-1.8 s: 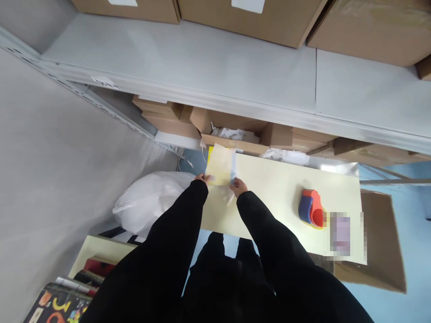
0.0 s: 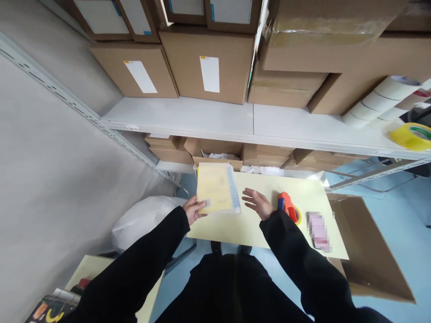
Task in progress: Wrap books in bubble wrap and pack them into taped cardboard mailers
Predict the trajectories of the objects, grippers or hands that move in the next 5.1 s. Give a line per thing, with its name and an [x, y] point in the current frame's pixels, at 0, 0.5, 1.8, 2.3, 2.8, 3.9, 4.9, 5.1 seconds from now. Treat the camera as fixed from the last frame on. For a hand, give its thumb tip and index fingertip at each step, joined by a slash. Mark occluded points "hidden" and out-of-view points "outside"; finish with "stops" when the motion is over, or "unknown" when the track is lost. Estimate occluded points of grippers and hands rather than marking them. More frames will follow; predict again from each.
yellow book with blue spine: [217, 188] [228, 194] [210, 184] stops
translucent bubble wrap sheet: [218, 188] [228, 196] [210, 184] [210, 183] [210, 184] [214, 184] stops
left hand: [207, 205]/[205, 197] [209, 204]/[209, 198] [200, 197]/[201, 191] [203, 198]/[203, 188] [203, 202]/[201, 192] [198, 234]/[194, 225] outside outside
right hand: [251, 191]/[245, 191] [240, 196]/[239, 190] [215, 191]/[217, 185] unknown

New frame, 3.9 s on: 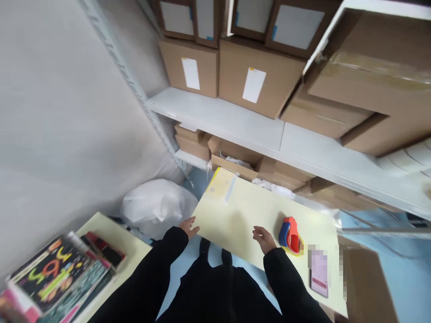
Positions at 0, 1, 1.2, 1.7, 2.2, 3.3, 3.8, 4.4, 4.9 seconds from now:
brown cardboard mailer box: hidden outside outside outside outside outside outside outside [156, 322]
left hand: [197, 229]/[195, 219] outside outside outside unknown
right hand: [253, 232]/[252, 229] [181, 274]/[180, 266] outside outside outside outside outside outside outside/[231, 318]

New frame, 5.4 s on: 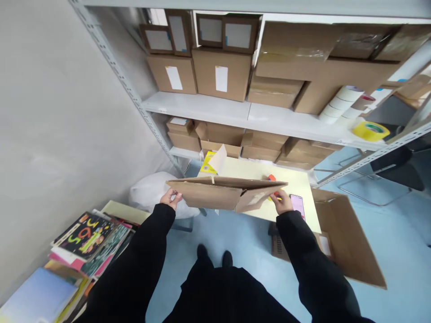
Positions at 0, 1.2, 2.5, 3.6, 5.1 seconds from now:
brown cardboard mailer box: [226, 193] [232, 164] [238, 168] [239, 161] [246, 170]
left hand: [182, 194]/[178, 196] [208, 156]/[211, 155] [213, 166]/[215, 168] [225, 171]/[227, 173] unknown
right hand: [273, 195]/[275, 190] [262, 164]/[260, 166] [266, 167]/[264, 168] [259, 161]/[271, 144] [273, 179]/[267, 172]

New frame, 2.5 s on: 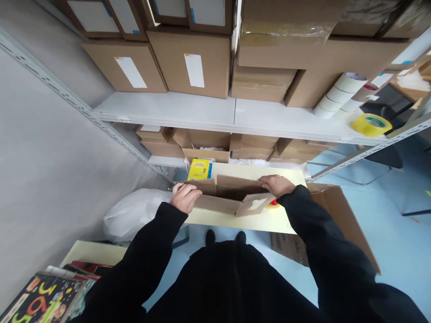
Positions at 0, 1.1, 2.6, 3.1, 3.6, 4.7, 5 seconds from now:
brown cardboard mailer box: [229, 195] [228, 186] [238, 193] [237, 198] [237, 201] [237, 196] [237, 199]
left hand: [197, 195]/[200, 195] [213, 199]/[215, 200] unknown
right hand: [262, 184]/[260, 184] [253, 178]/[265, 155] [271, 196]/[264, 187] [267, 205]/[261, 194] [267, 206]/[270, 189] [267, 200]/[261, 175] [275, 200]/[272, 175]

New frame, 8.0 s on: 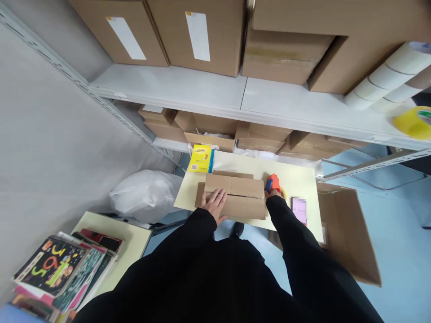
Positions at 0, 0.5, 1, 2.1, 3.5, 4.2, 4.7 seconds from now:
brown cardboard mailer box: [233, 196] [231, 197] [225, 203] [224, 210] stops
orange and blue tape dispenser: [273, 187] [275, 182] [246, 196] [238, 195] [219, 192] [257, 210] [243, 202]
left hand: [227, 217]/[227, 195] [226, 217]/[227, 195] [223, 184]/[225, 183] [208, 182]/[206, 187] [194, 190]/[195, 194] [216, 197]/[216, 203] [208, 197]/[209, 202]
right hand: [264, 192]/[269, 193] [286, 184]/[286, 192] [258, 189]/[262, 197] [249, 191]/[253, 196] [237, 186]/[245, 189] [274, 206]/[280, 212] [257, 191]/[262, 196]

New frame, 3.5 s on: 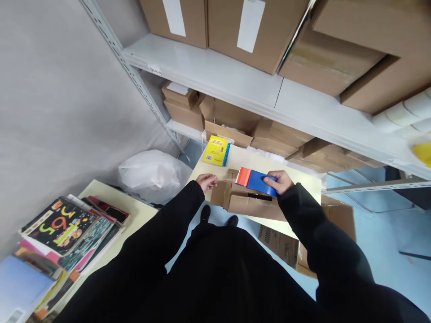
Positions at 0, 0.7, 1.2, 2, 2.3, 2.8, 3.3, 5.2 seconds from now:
orange and blue tape dispenser: [256, 182] [285, 203] [273, 192] [281, 195] [275, 195] [275, 196] [280, 196] [267, 194]
left hand: [218, 177]/[216, 181] [241, 188]/[239, 193] [232, 186]/[231, 191] stops
right hand: [263, 180]/[269, 186] [296, 205]/[298, 212] [281, 189]/[282, 195] [288, 188]/[292, 195] [278, 192]/[279, 195] [281, 187]/[284, 195] [282, 191]/[285, 196] [271, 192]/[277, 196]

